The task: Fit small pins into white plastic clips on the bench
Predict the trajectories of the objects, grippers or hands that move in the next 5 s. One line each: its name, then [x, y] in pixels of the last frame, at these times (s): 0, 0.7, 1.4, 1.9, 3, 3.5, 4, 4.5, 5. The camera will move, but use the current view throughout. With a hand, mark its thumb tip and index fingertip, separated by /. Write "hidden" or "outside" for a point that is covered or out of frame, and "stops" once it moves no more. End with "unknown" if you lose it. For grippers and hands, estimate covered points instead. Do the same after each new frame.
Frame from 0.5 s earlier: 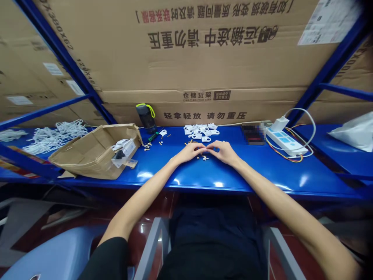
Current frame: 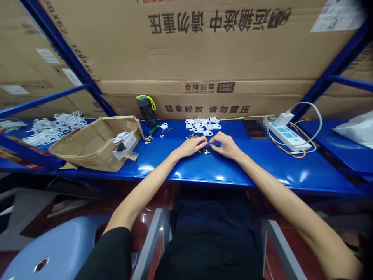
small brass pin: [206, 152] [206, 152] [206, 152] [206, 152] [206, 152] [205, 149] [204, 145] hidden hidden
left hand: [207, 143]/[206, 146] [204, 147]/[202, 148] [206, 146]/[205, 147] [205, 144]/[205, 144] [199, 143]/[198, 143] [206, 150]/[205, 150] [201, 146]/[201, 147] [198, 146]/[197, 146] [206, 147]/[201, 149]
right hand: [211, 145]/[210, 145] [207, 151]/[204, 151] [207, 145]/[210, 147] [207, 145]/[208, 144] [210, 147]/[208, 145] [206, 148]/[205, 150] [212, 144]/[211, 146] [213, 143]/[209, 140] [210, 145]/[206, 146]

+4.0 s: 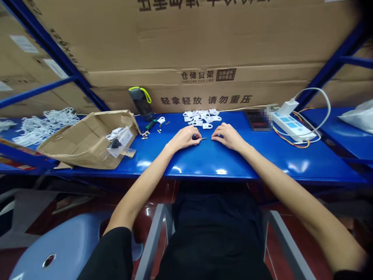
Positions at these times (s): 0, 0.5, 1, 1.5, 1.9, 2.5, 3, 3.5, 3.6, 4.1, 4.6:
small brass pin: [198, 145] [198, 145] [204, 142] [206, 142] [207, 141] hidden hidden hidden hidden hidden hidden
left hand: [200, 140]/[201, 140] [197, 140]/[196, 139] [206, 141]/[201, 142] [207, 142]/[202, 143] [205, 142]/[204, 142] [206, 138]/[205, 140] [196, 134]/[193, 129] [198, 132]/[198, 130] [197, 132]/[198, 131] [197, 132]/[197, 131] [194, 142]/[188, 128]
right hand: [211, 138]/[211, 139] [213, 136]/[209, 133] [210, 138]/[206, 139] [206, 141]/[205, 142] [206, 140]/[206, 141] [207, 139]/[208, 139] [217, 132]/[216, 129] [216, 131]/[215, 132] [217, 130]/[216, 129] [218, 130]/[215, 129] [225, 139]/[229, 125]

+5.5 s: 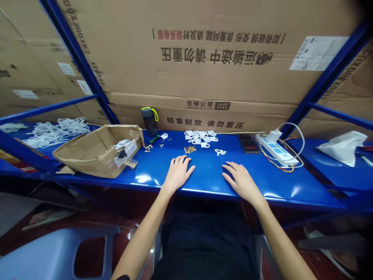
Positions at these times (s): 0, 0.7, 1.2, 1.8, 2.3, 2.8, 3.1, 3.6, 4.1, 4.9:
left hand: [194, 166]/[192, 160] [195, 164]/[194, 158] [197, 163]/[198, 159] [199, 165]/[201, 164] [200, 168]/[204, 166] [203, 168]/[203, 169] [202, 168]/[202, 169] [202, 167]/[202, 170] [201, 167]/[202, 169] [199, 169]/[201, 173]
right hand: [223, 174]/[221, 166] [223, 174]/[221, 166] [223, 174]/[221, 166] [215, 166]/[214, 158] [213, 172]/[211, 164] [218, 170]/[215, 163] [217, 168]/[213, 165] [216, 167]/[214, 169] [216, 170]/[213, 170] [218, 171]/[215, 173]

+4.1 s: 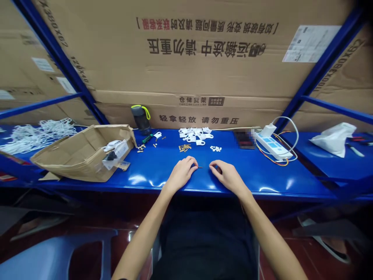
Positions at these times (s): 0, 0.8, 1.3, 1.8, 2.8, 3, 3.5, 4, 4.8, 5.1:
left hand: [197, 166]/[198, 168] [195, 168]/[196, 171] [195, 168]/[197, 173] [196, 167]/[198, 171] [201, 168]/[202, 170] stops

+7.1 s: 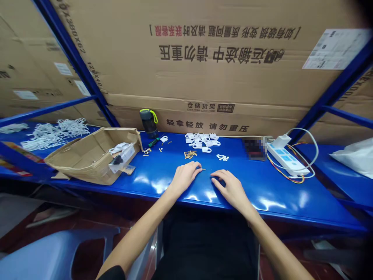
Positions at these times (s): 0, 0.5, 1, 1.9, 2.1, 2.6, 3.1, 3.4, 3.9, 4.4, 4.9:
small brass pin: hidden hidden hidden hidden hidden hidden hidden [195, 157] [203, 157] stops
left hand: [202, 169]/[201, 168] [199, 169]/[201, 169] [196, 169]/[198, 167] [191, 159]/[191, 156] [189, 158]/[189, 156] [189, 157]/[190, 157] [191, 158]/[190, 159] [195, 160]/[194, 161] [202, 158]/[203, 159] stops
right hand: [213, 178]/[210, 176] [204, 169]/[202, 169] [203, 166]/[202, 167] [217, 156]/[214, 156] [226, 150]/[223, 151] [223, 160]/[220, 159] [223, 159]/[220, 159] [217, 160]/[213, 160] [207, 159]/[205, 158] stops

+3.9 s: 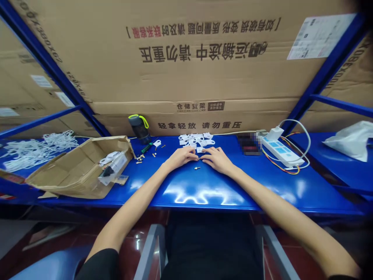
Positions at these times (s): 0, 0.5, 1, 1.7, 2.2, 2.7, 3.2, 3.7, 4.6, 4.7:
right hand: [203, 160]/[200, 159] [201, 161]/[201, 162] [201, 161]/[201, 162] [202, 158]/[202, 158] [216, 157]/[214, 155] [215, 157]/[214, 157] [216, 158]/[214, 157] [213, 158]/[212, 158] [207, 154]/[208, 156] [207, 154]/[208, 156]

